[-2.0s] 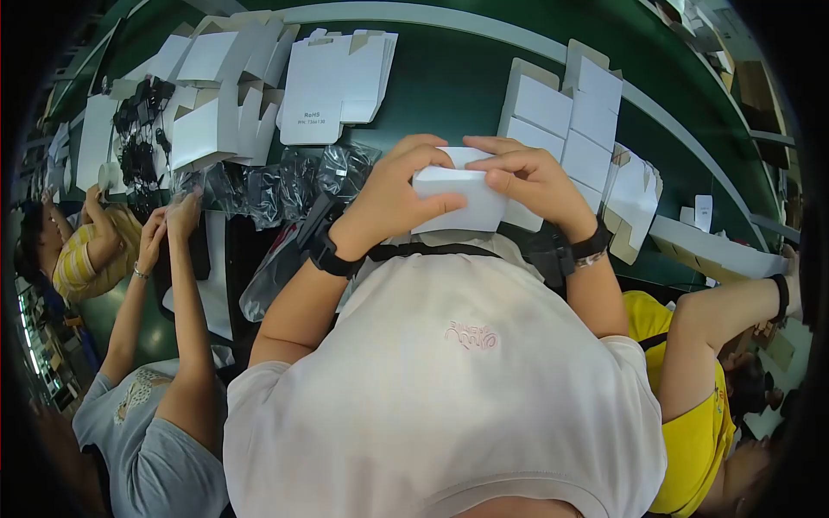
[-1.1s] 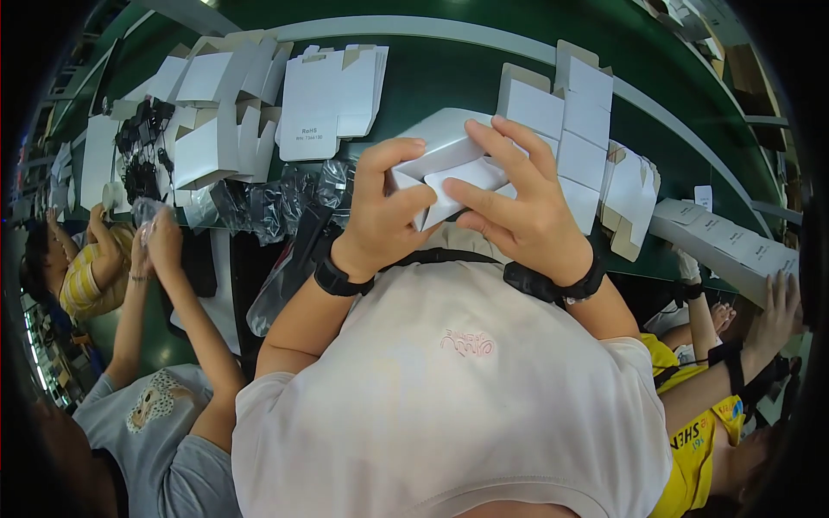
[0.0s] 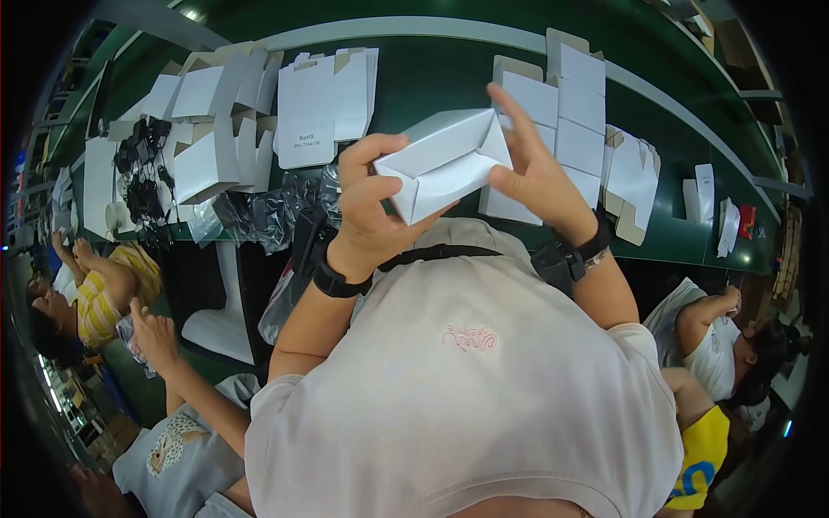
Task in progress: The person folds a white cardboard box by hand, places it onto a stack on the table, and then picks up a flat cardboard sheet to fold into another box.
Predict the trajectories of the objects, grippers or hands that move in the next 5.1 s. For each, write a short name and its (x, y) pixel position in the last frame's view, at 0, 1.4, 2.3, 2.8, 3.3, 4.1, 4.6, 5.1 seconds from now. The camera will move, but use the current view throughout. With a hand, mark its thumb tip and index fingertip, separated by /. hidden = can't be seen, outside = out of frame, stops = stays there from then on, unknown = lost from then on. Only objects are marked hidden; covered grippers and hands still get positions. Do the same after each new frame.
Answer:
white cardboard box: (443, 163) (491, 142) (492, 148) (489, 148) (499, 151) (459, 124) (539, 40) (535, 49)
left hand: (452, 196)/(395, 178) (471, 182)/(441, 105) (496, 178)/(441, 84) (477, 189)/(441, 99) (487, 191)/(458, 111) (440, 150)/(413, 102) (372, 170)/(370, 158) (460, 147)/(449, 125)
right hand: (496, 173)/(483, 97) (513, 140)/(496, 109) (503, 123)/(447, 113) (506, 124)/(470, 113) (539, 134)/(489, 115) (510, 109)/(484, 91) (528, 26)/(523, 18) (529, 34)/(521, 31)

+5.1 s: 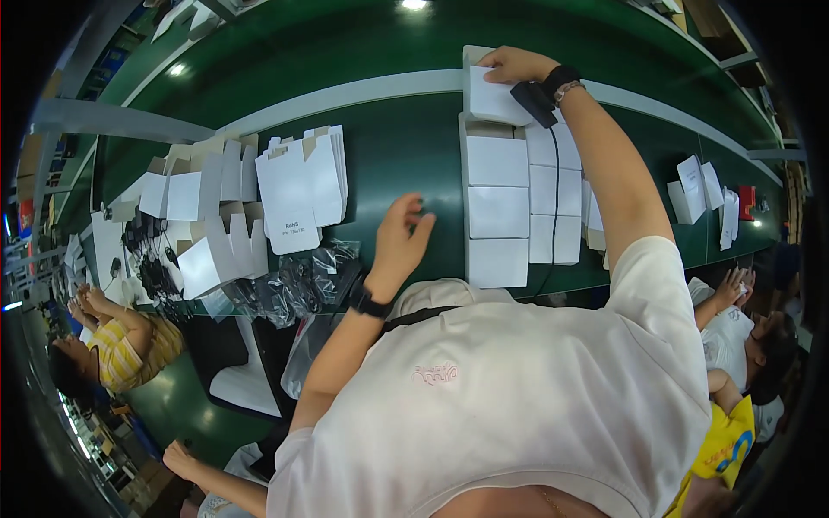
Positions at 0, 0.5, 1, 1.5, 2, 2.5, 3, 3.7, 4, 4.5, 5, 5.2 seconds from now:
white cardboard box: (496, 91) (494, 101) (481, 104) (490, 107) (496, 106) (502, 107) (507, 105) (501, 107) (490, 113) stops
left hand: (431, 220)/(419, 197) (479, 198)/(475, 169) (477, 198)/(471, 169) (469, 167)/(442, 140) (471, 122)/(461, 115) (476, 122)/(465, 115) (471, 110)/(462, 106) (475, 119)/(464, 104) (465, 132)/(450, 117) (334, 186)/(312, 174) (291, 200)/(258, 196) (277, 199)/(250, 200)
right hand: (487, 77)/(479, 74) (478, 84)/(476, 81) (463, 90)/(458, 85) (504, 83)/(505, 55) (530, 115)/(526, 104) (536, 117)/(529, 105) (539, 116)/(531, 104) (527, 122)/(526, 109) (518, 134)/(516, 131) (482, 193)/(471, 169) (463, 217)/(453, 192) (462, 224)/(452, 200)

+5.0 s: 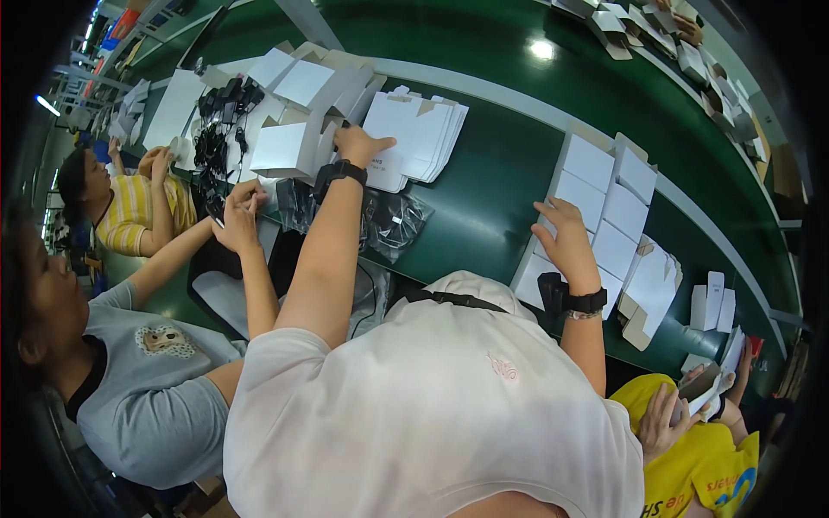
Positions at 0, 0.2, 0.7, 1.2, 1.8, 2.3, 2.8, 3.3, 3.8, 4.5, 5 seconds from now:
white foldable cardboard box blank: (402, 137) (397, 138) (483, 176) (493, 197) (487, 181) (495, 208) (490, 201) (494, 198) (500, 189) (502, 199) (493, 226)
left hand: (388, 145)/(360, 127) (379, 136)/(354, 125) (446, 177)/(440, 164) (493, 269)/(485, 156) (481, 228)/(507, 211) (493, 263)/(510, 203) (491, 235)/(451, 172) (455, 171)/(442, 177) (498, 215)/(457, 148) (480, 222)/(449, 154) (475, 220)/(455, 178)
right hand: (539, 228)/(540, 203) (536, 232)/(537, 209) (552, 183)/(561, 158) (526, 205)/(521, 197) (522, 195)/(519, 178) (520, 212)/(511, 195) (547, 237)/(529, 163) (533, 190)/(526, 186) (544, 202)/(564, 153) (544, 218)/(566, 159) (522, 239)/(538, 191)

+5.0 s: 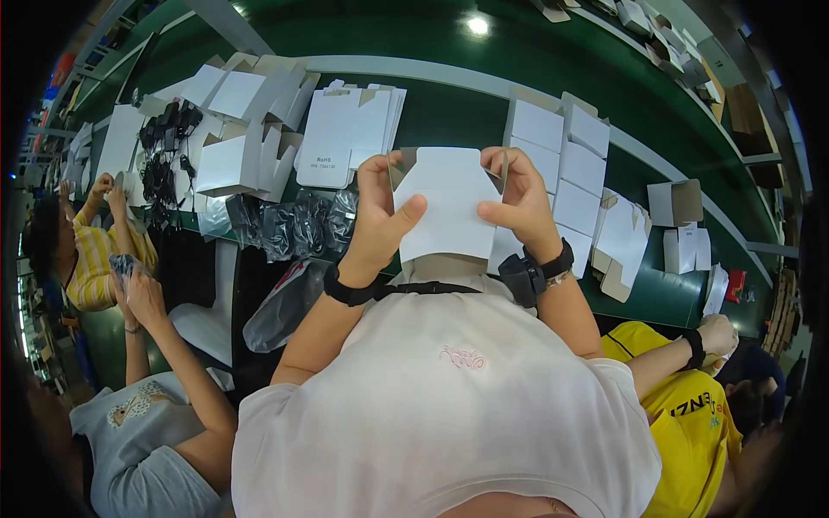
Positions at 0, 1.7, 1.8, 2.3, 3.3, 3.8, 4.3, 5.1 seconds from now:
white foldable cardboard box blank: (447, 203) (447, 220) (446, 221) (454, 205) (460, 202) (459, 205) (444, 195) (424, 191)
left hand: (427, 200)/(400, 161) (416, 178)/(426, 189) (416, 182)/(427, 193) (439, 178)/(427, 194) (460, 230)/(451, 205) (465, 233)/(449, 211) (458, 230)/(442, 222) (437, 229)/(444, 235)
right hand: (479, 211)/(488, 160) (479, 174)/(458, 186) (481, 174)/(460, 187) (485, 168)/(459, 169) (465, 246)/(472, 197) (471, 231)/(475, 210) (467, 234)/(466, 203) (456, 237)/(456, 213)

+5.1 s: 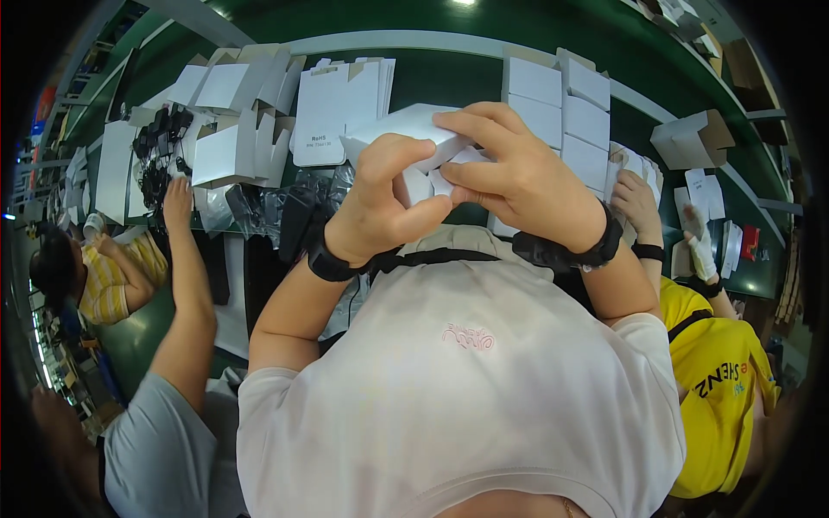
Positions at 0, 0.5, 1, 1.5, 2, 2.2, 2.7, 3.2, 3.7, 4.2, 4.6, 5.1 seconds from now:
white foldable cardboard box blank: (420, 152) (440, 157) (413, 155) (427, 166) (417, 148) (426, 150) (431, 140) (436, 137) (411, 118) (497, 140) stops
left hand: (439, 191)/(446, 195) (466, 198)/(410, 196) (453, 198)/(437, 212) (463, 211)/(459, 223) (456, 209)/(406, 209) (440, 208)/(400, 147) (448, 202)/(406, 133) (454, 193)/(405, 148) (436, 173)/(353, 116) (486, 200)/(441, 122) (488, 195)/(440, 115) (496, 198)/(444, 109)
right hand: (459, 196)/(456, 171) (463, 215)/(459, 181) (457, 204)/(445, 182) (460, 203)/(455, 135) (460, 170)/(446, 93) (454, 177)/(450, 98) (448, 165)/(465, 84) (448, 163)/(504, 82) (488, 130)/(508, 76) (527, 128)/(484, 102) (517, 118)/(468, 99) (533, 144)/(477, 104)

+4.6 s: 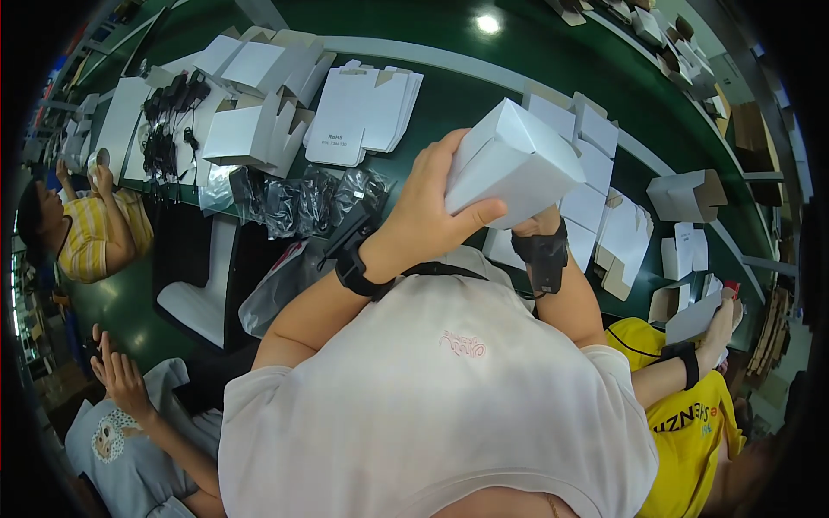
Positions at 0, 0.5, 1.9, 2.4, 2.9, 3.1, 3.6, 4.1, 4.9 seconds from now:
white foldable cardboard box blank: (513, 163) (518, 167) (505, 156) (476, 168) (475, 178) (475, 181) (481, 172) (571, 65) (567, 82)
left hand: (504, 217)/(469, 136) (511, 221)/(476, 131) (499, 202)/(483, 132) (481, 170)/(472, 138) (496, 190)/(479, 152) (496, 192)/(480, 149) (470, 164)/(448, 119) (446, 174)/(436, 154) (544, 122)/(520, 91)
right hand: (537, 151)/(495, 127) (549, 178)/(503, 132) (548, 154)/(510, 134) (530, 146)/(492, 135) (524, 157)/(490, 138) (524, 158)/(491, 134) (530, 149)/(503, 131) (562, 61)/(561, 57) (561, 72)/(557, 70)

